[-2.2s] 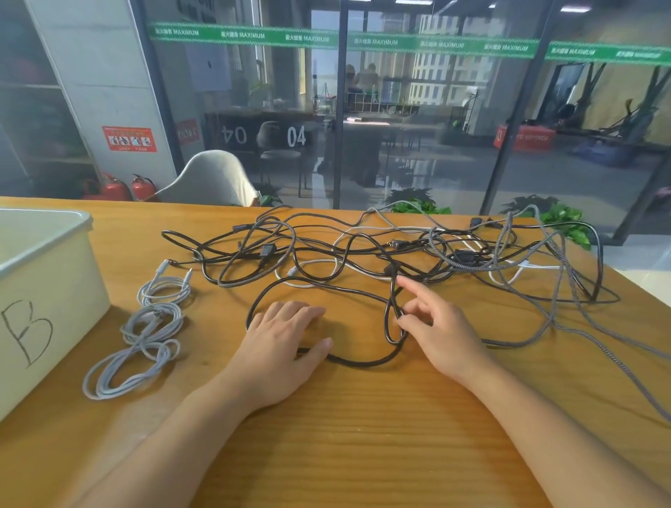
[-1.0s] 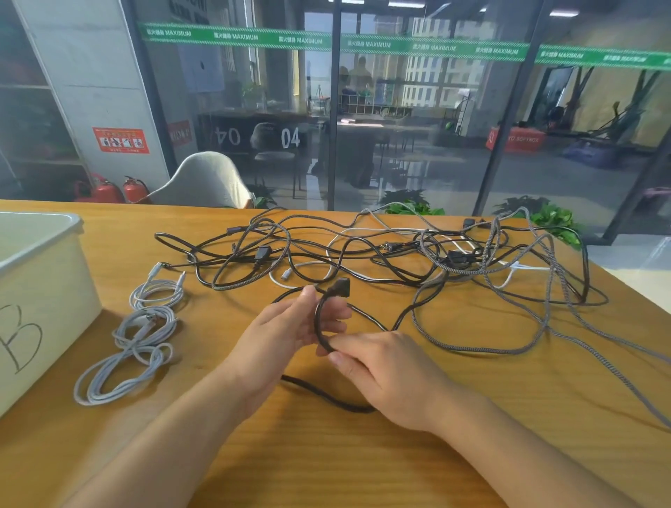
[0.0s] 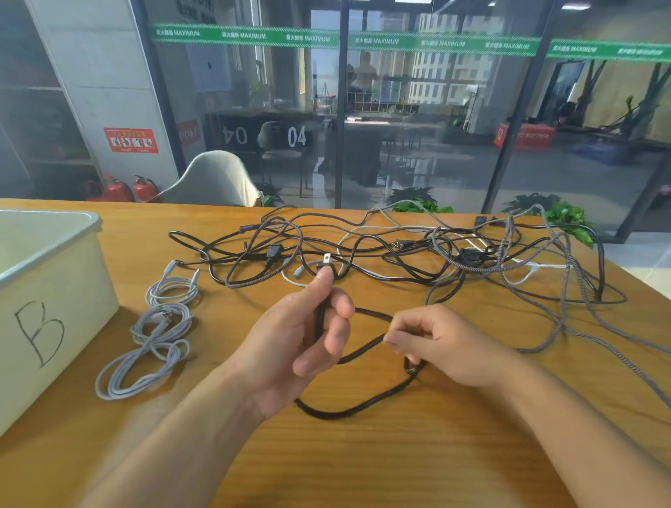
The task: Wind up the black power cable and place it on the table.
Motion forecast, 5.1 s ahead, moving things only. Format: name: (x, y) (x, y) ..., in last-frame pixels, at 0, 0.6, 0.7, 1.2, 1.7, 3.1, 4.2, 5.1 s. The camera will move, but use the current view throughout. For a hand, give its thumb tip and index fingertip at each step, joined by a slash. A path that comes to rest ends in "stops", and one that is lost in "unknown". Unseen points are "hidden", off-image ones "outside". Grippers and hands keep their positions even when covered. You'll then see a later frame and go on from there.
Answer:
black power cable: (362, 351) (374, 360) (374, 366) (354, 361) (347, 363) (367, 323) (356, 318) (348, 317)
left hand: (328, 270)/(351, 314) (365, 302)/(401, 332) (364, 300)/(399, 322) (362, 289)/(405, 318) (311, 255)/(300, 299) (381, 322)/(375, 333) (318, 283)/(319, 297) (301, 268)/(344, 301)
right hand: (381, 337)/(393, 355) (405, 283)/(403, 314) (406, 291)/(394, 318) (357, 324)/(361, 358) (332, 392)/(354, 414) (382, 309)/(367, 303) (407, 303)/(398, 286) (349, 357)/(341, 346)

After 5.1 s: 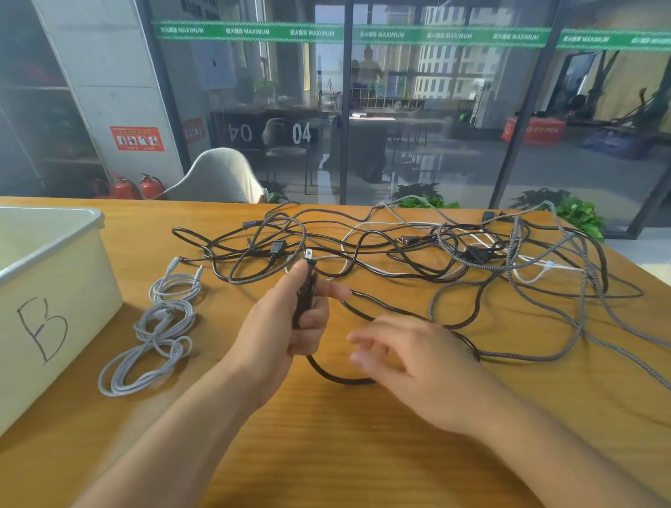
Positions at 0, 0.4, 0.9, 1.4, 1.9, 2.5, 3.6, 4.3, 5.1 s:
black power cable: (351, 314) (368, 318) (386, 307) (364, 308) (356, 310) (328, 343) (397, 312) (380, 327) (367, 313)
left hand: (303, 263)/(348, 297) (321, 263)/(346, 315) (374, 305)/(411, 346) (363, 296)/(357, 347) (350, 285)/(398, 313) (326, 283)/(327, 306) (392, 326)/(381, 359) (349, 301)/(362, 343) (328, 293)/(345, 288)
right hand: (352, 354)/(345, 343) (356, 372)/(373, 387) (398, 288)/(417, 314) (374, 308)/(384, 346) (364, 320)/(369, 357) (320, 397)/(348, 421) (387, 302)/(411, 319) (388, 323)/(365, 351) (381, 317)/(366, 338)

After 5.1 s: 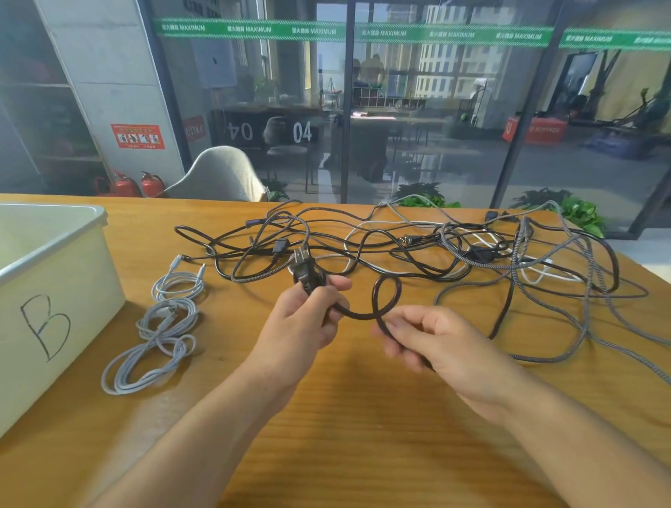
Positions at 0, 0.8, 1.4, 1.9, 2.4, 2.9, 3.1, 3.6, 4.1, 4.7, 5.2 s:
black power cable: (372, 312) (330, 345) (383, 324) (373, 314) (366, 307) (369, 312) (365, 318) (355, 314) (341, 304) (361, 329) (386, 330)
left hand: (332, 292)/(350, 287) (334, 284)/(358, 283) (394, 340)/(412, 366) (377, 329)/(391, 345) (377, 320)/(393, 334) (391, 316)/(375, 351) (373, 304)/(386, 335) (370, 296)/(402, 317) (351, 287)/(374, 304) (357, 282)/(398, 303) (397, 336)/(420, 372)
right hand: (386, 316)/(371, 337) (376, 412)/(378, 434) (395, 321)/(428, 320) (397, 299)/(405, 322) (412, 289)/(394, 321) (401, 291)/(391, 328) (398, 299)/(386, 332) (368, 332)/(374, 355) (354, 341)/(361, 373) (361, 369)/(390, 394) (421, 290)/(446, 294)

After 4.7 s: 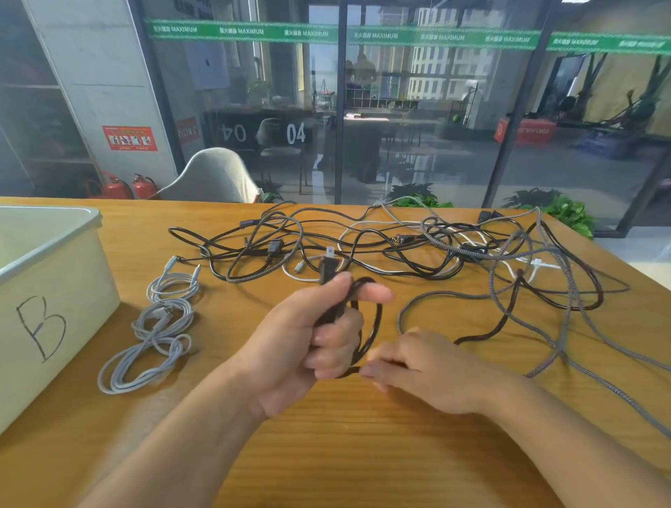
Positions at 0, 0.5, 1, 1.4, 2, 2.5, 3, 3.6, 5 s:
black power cable: (354, 325) (378, 326) (358, 313) (335, 317) (339, 318) (377, 334) (377, 331) (336, 313) (376, 331)
left hand: (349, 279)/(390, 299) (389, 331)/(412, 366) (366, 291)/(390, 326) (333, 283)/(356, 292) (340, 273)/(370, 289) (388, 338)/(410, 376) (398, 343)/(415, 371) (355, 282)/(381, 298) (393, 329)/(412, 377)
right hand: (355, 364)/(383, 388) (412, 287)/(436, 290) (386, 292)/(389, 313) (358, 334)/(353, 342) (349, 362)/(373, 399) (402, 334)/(422, 342) (403, 279)/(412, 296) (360, 322)/(369, 346) (399, 297)/(426, 307)

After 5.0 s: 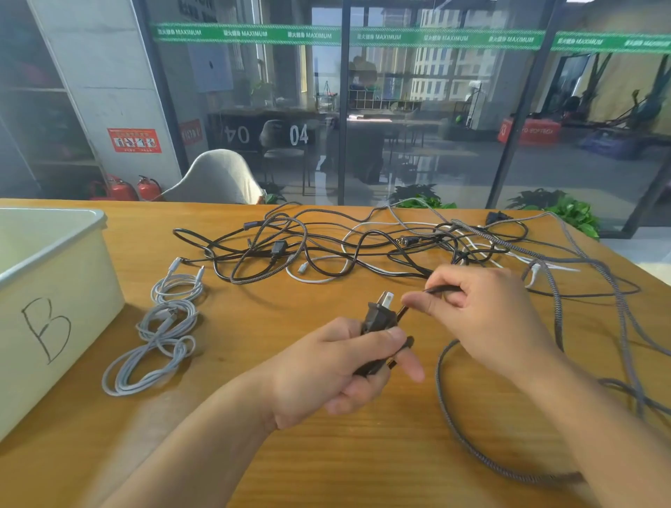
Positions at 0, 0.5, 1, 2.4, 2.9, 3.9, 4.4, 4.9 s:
black power cable: (382, 333) (336, 307) (325, 312) (383, 342) (387, 348) (335, 298) (345, 307) (348, 320)
left hand: (399, 332)/(418, 381) (343, 278)/(379, 306) (352, 276)/(366, 290) (347, 274)/(372, 293) (365, 280)/(374, 310) (291, 250)/(310, 247) (329, 253)/(329, 251) (326, 260)/(340, 257)
right hand: (404, 299)/(432, 309) (375, 324)/(371, 359) (347, 381)/(334, 400) (391, 283)/(390, 317) (382, 285)/(378, 291) (376, 308)/(369, 298) (366, 312)/(343, 304) (357, 329)/(328, 323)

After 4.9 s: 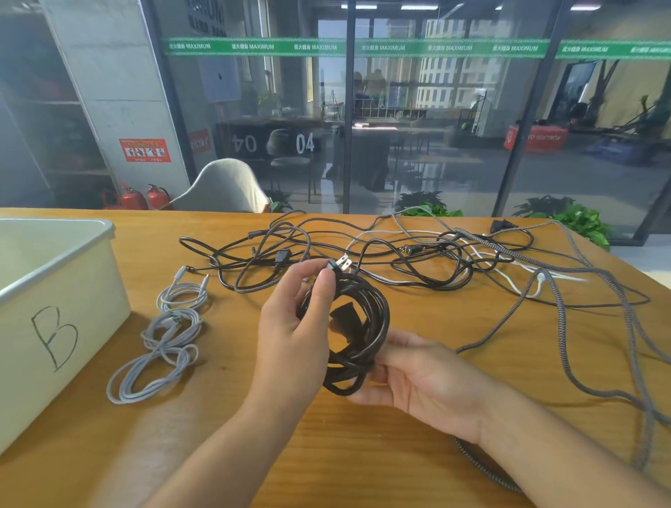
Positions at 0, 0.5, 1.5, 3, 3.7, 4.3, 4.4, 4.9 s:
black power cable: (348, 330) (354, 333) (360, 330) (382, 336) (392, 326) (394, 324) (395, 323) (394, 318)
left hand: (327, 270)/(340, 267) (331, 275)/(348, 273) (341, 285)/(350, 267) (346, 301)/(359, 292) (362, 326)/(377, 322) (374, 324)/(386, 312) (367, 321)/(390, 323) (368, 333)/(389, 327)
right hand: (357, 339)/(329, 333) (364, 343)/(335, 335) (356, 348)/(364, 301) (404, 300)/(402, 295) (414, 289)/(411, 288) (407, 292)/(409, 286) (411, 291)/(412, 285) (420, 284)/(414, 284)

